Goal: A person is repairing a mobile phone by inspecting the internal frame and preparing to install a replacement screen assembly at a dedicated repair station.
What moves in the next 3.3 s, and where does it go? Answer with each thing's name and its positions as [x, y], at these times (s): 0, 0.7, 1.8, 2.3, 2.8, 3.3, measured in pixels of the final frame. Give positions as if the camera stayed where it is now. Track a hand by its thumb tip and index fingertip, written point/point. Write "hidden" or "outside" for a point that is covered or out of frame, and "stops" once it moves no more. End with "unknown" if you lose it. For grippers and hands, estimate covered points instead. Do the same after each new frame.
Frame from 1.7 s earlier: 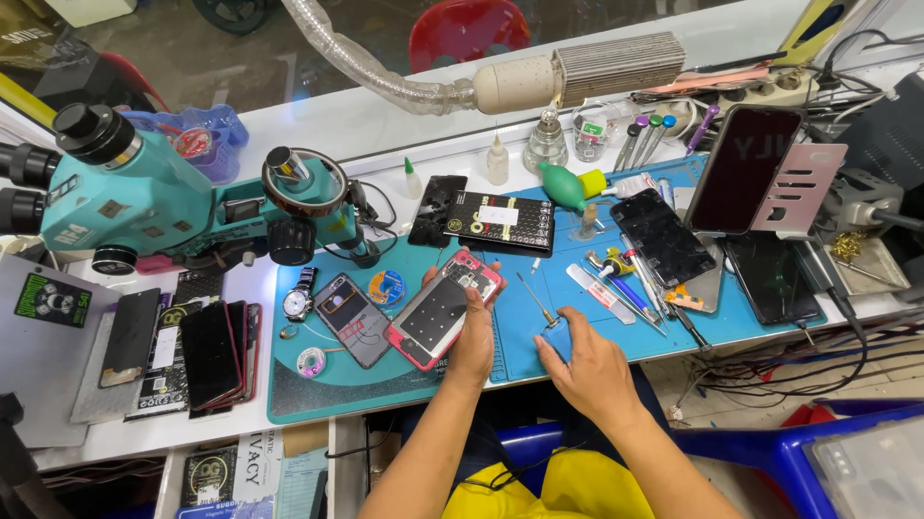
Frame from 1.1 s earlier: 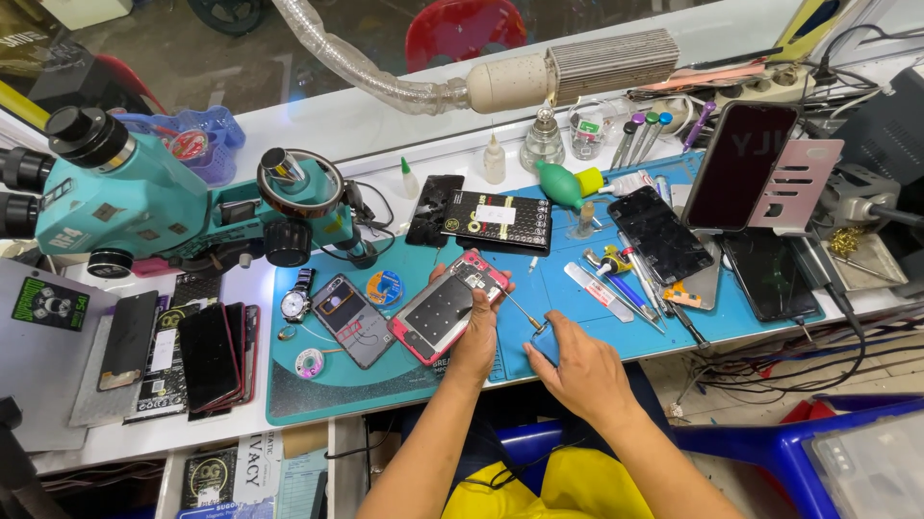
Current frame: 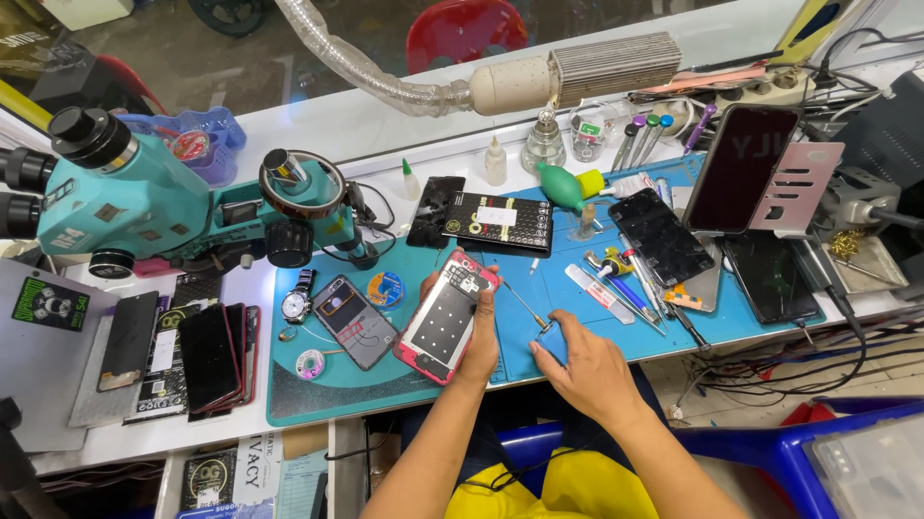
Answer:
red phone frame: [448, 316] [449, 313] [448, 314] [454, 318] [468, 322] [457, 318]
left hand: [489, 288]/[430, 265] [490, 286]/[444, 265] [490, 287]/[449, 265] [503, 288]/[449, 272] [518, 293]/[473, 280] [503, 291]/[451, 275]

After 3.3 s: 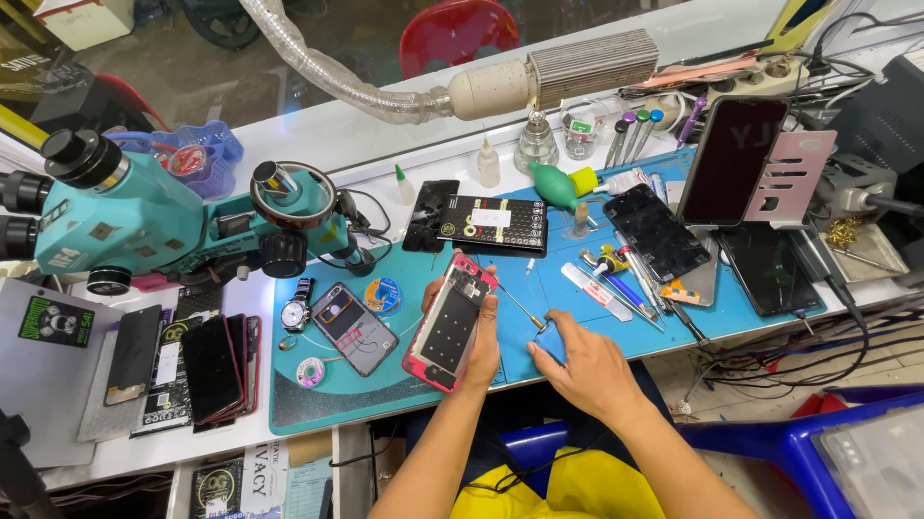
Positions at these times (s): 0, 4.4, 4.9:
red phone frame: [450, 321] [498, 309] [471, 319]
blue rotary glue remover tool: [546, 333] [598, 315] [575, 326]
left hand: [496, 293]/[443, 279] [471, 278]/[525, 291] [452, 285]/[512, 302]
right hand: [530, 349]/[546, 321] [589, 321]/[583, 290] [565, 341]/[569, 301]

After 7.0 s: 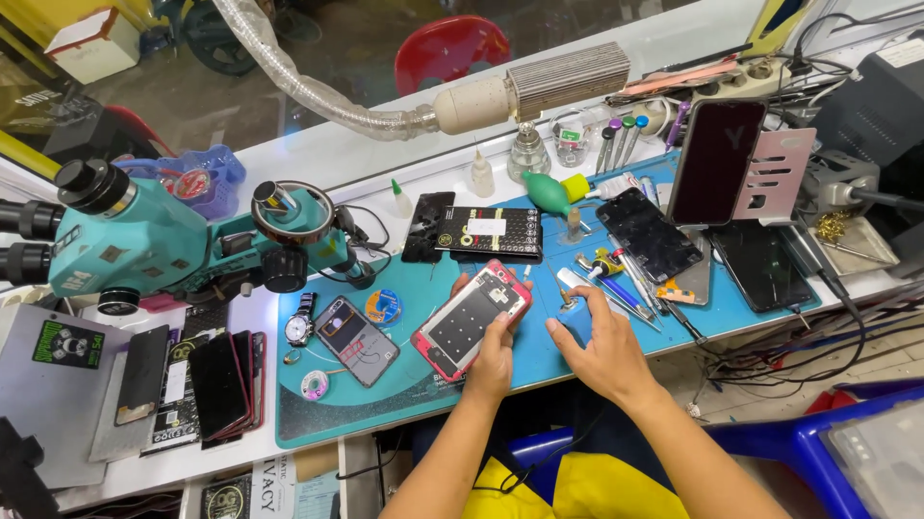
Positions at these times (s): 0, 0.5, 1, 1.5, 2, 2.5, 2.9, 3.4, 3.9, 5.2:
blue rotary glue remover tool: [573, 313] [558, 320] [552, 326] stops
left hand: [503, 302]/[480, 269] [489, 294]/[469, 267] [495, 300]/[455, 279] [496, 302]/[456, 279] [494, 303]/[455, 281] [494, 304]/[454, 281] [494, 304]/[454, 281] [492, 304]/[454, 281] [490, 305]/[459, 280] [489, 305]/[462, 278]
right hand: [547, 325]/[571, 297] [538, 335]/[559, 298] [535, 341]/[551, 305] stops

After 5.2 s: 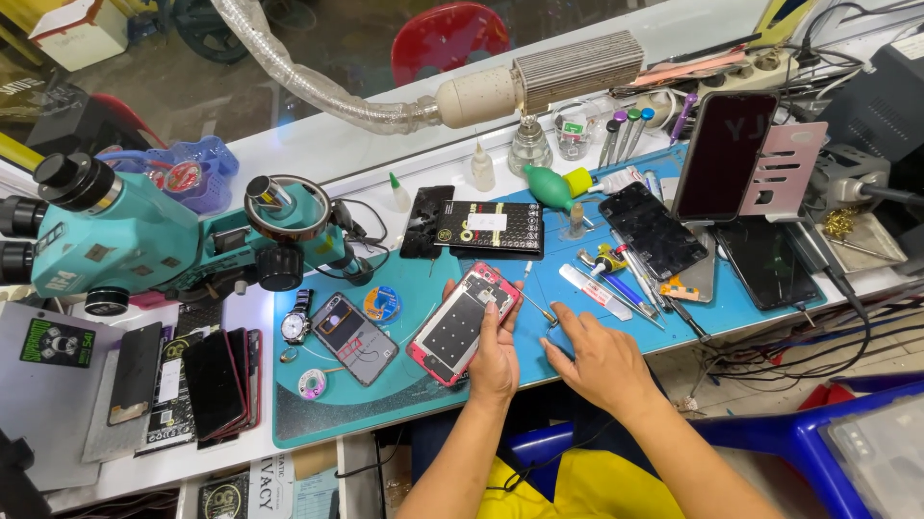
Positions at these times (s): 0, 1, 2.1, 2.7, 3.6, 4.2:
left hand: [490, 305]/[462, 276] [507, 308]/[465, 282] stops

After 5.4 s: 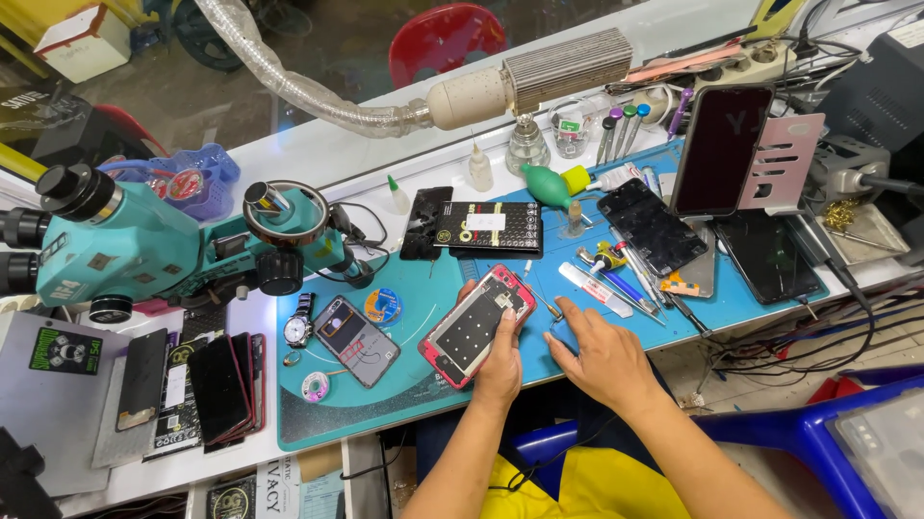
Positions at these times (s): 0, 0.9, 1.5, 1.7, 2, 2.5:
right hand: [543, 340]/[557, 301] [543, 341]/[556, 302] [542, 341]/[557, 302] [546, 339]/[559, 300] [545, 343]/[558, 307] [564, 347]/[567, 312]

